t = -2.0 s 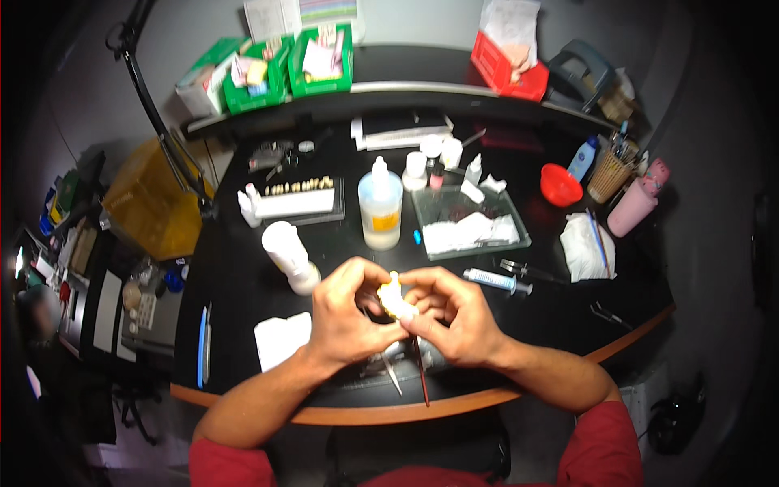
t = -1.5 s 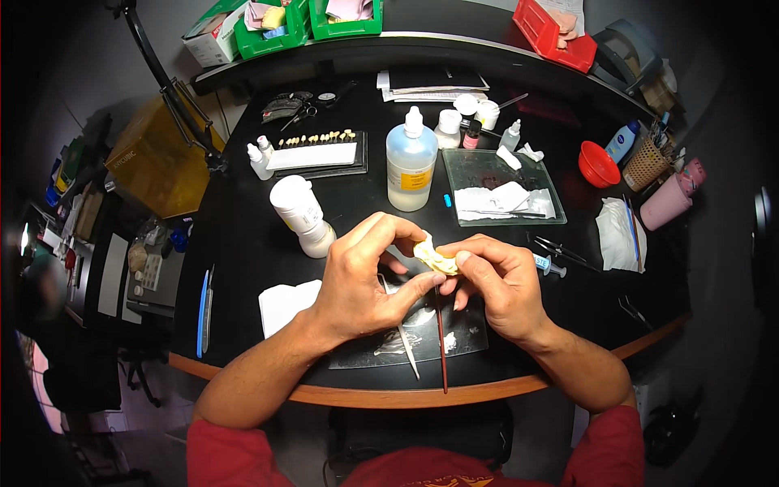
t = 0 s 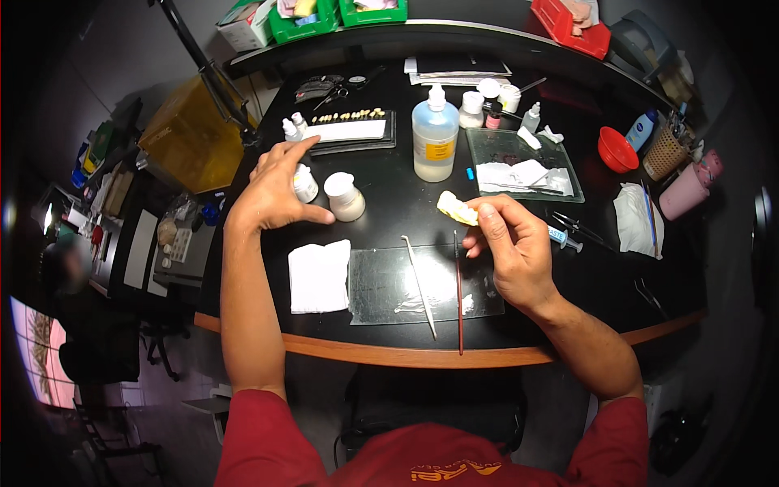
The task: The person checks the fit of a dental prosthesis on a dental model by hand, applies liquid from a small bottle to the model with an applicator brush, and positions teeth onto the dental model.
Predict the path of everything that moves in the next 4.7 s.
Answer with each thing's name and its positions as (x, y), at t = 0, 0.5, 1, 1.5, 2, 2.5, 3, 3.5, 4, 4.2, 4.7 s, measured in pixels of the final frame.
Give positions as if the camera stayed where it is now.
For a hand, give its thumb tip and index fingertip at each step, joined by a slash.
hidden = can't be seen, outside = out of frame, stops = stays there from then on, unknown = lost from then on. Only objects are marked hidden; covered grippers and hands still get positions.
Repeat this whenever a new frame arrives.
yellow dental model with white teeth: (458, 209) (450, 213) (440, 234) (437, 241) (442, 233) (442, 225) (443, 228) stops
left hand: (319, 213)/(312, 149) (377, 194)/(370, 137) (438, 251)/(431, 222) (437, 257)/(430, 231) (437, 248)/(438, 221) (437, 240)/(438, 212) (432, 244)/(441, 209) (433, 243)/(439, 216) (430, 245)/(443, 205) (438, 244)/(445, 200) (433, 248)/(441, 215)
right hand: (477, 208)/(458, 212) (472, 207)/(451, 213) (459, 221)/(442, 233) (454, 229)/(440, 237) (464, 219)/(443, 231) (458, 227)/(444, 222) stops

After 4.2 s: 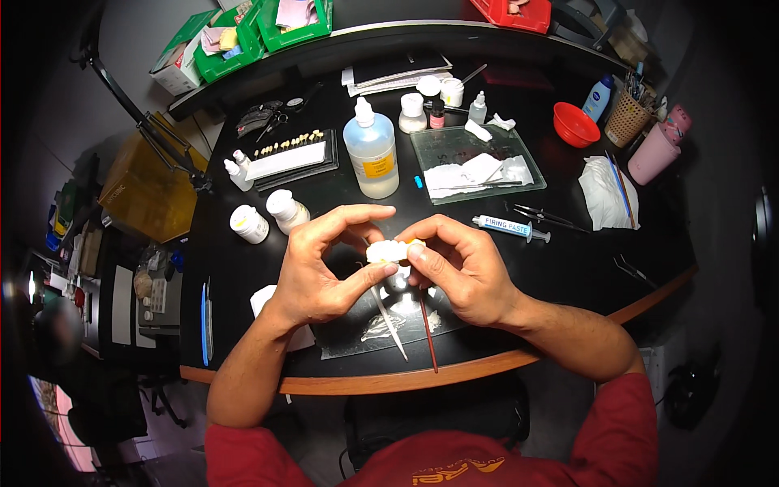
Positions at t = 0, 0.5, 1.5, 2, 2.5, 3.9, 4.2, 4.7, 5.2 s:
yellow dental model with white teeth: (393, 251) (393, 256) (348, 199) (354, 203) (347, 200) (388, 246) (376, 236) stops
small round pot with white lid: (444, 224) (444, 224) (444, 224) (445, 262) (427, 243) (418, 219) stops
clear glass mixing plate: (389, 320) (389, 320) (389, 320) (382, 310) (372, 283) (383, 260) stops
metal tweezers: (548, 217) (548, 217) (548, 217) (548, 217) (548, 217) (548, 217) (548, 217) (541, 198) (539, 160)
left hand: (391, 267)/(390, 221) (387, 272)/(389, 236) (348, 216)/(340, 188) (353, 222)/(346, 194) (348, 218)/(339, 190) (386, 262)/(385, 232) (373, 253)/(371, 227) stops

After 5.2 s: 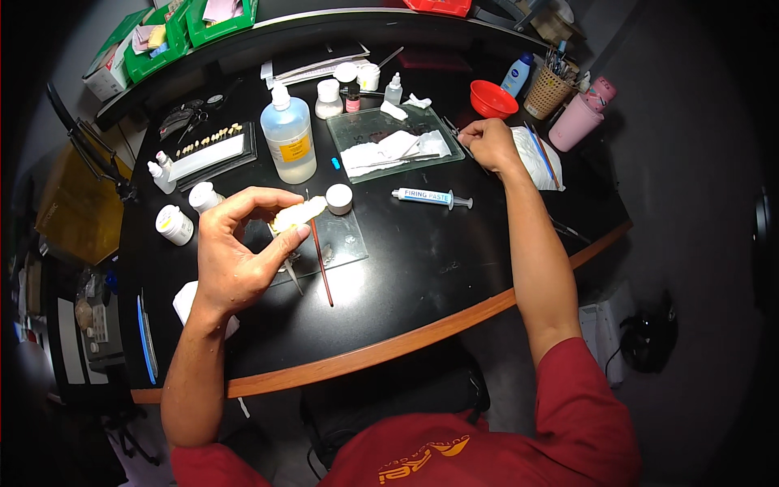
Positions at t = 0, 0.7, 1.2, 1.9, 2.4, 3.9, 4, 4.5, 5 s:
yellow dental model with white teeth: (299, 214) (295, 215) (293, 227) (236, 193) (250, 199) hidden hidden (251, 235) (251, 235)
firing paste syringe: (431, 197) (432, 187) (424, 141) (331, 143) (320, 153) (330, 195) (320, 201) (312, 214) (397, 102)
small blue syringe cap: (335, 163) (335, 163) (335, 163) hidden hidden (292, 198) (291, 198) (301, 218) (388, 83)
left hand: (301, 233)/(294, 205) (296, 233)/(291, 205) (290, 237)/(288, 217) (240, 199)/(235, 183) (246, 204)/(244, 190) (284, 203)/(289, 196) (281, 204)/(287, 194) (289, 222)/(293, 214) (273, 218)/(278, 167)
right hand: (456, 138)/(460, 136) (446, 199)/(446, 185) (434, 155)/(439, 147) (343, 161)/(346, 146) (344, 163)/(341, 153) (321, 212)/(326, 190) (321, 215)/(322, 196) (325, 228)/(326, 204) (398, 128)/(386, 139)

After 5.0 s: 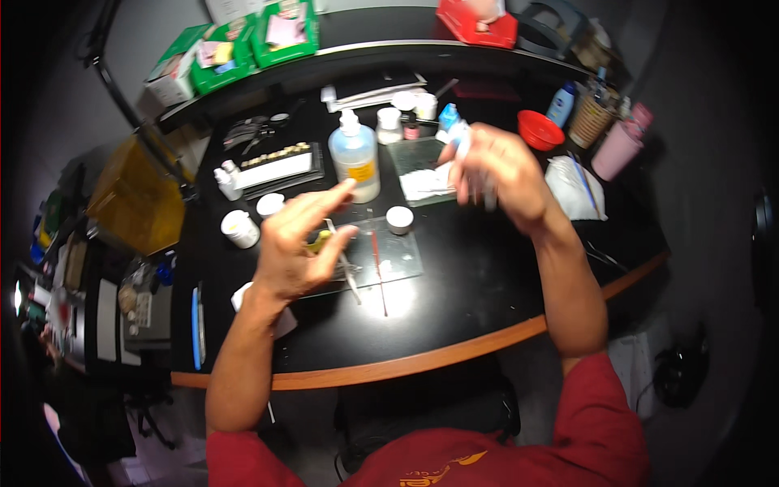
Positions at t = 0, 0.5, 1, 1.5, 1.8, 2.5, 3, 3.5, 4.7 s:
yellow dental model with white teeth: (320, 241) (320, 241) (320, 241) (320, 241) (317, 246) (340, 239) (374, 235) stops
firing paste syringe: (463, 144) (521, 160) (530, 178) stops
small blue syringe cap: (449, 116) (516, 154) stops
left hand: (344, 230)/(352, 185) (290, 186)/(290, 182) (273, 192)/(284, 188) (308, 250)/(313, 224) (310, 261)/(316, 232) (328, 251)/(332, 235) (363, 257)/(366, 236) (365, 262)/(370, 240) (362, 256)/(370, 236)
right hand: (459, 157)/(448, 167) (520, 160)/(529, 160) (516, 147)/(522, 144) (413, 231)/(407, 224) (394, 284)/(388, 275) (391, 274)/(388, 266) (398, 249)/(388, 232) (401, 253)/(388, 239) (398, 255)/(390, 240)

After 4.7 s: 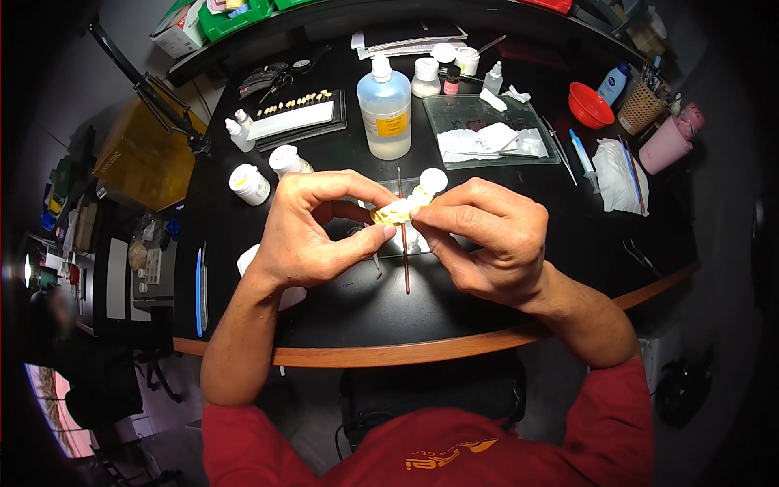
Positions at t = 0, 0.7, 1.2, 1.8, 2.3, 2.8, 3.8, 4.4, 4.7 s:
left hand: (384, 228)/(394, 205) (382, 227)/(392, 206) (377, 227)/(387, 205) (381, 230)/(391, 207) (383, 222)/(394, 189) (378, 232)/(390, 208) (387, 233)/(387, 226) (386, 222)/(382, 190) (387, 226)/(393, 193)
right hand: (426, 230)/(419, 213) (424, 226)/(420, 203) (416, 224)/(418, 186) (417, 222)/(417, 187) (417, 220)/(420, 186) (418, 223)/(419, 192) (428, 211)/(417, 187) (423, 212)/(415, 186) (423, 215)/(415, 189)

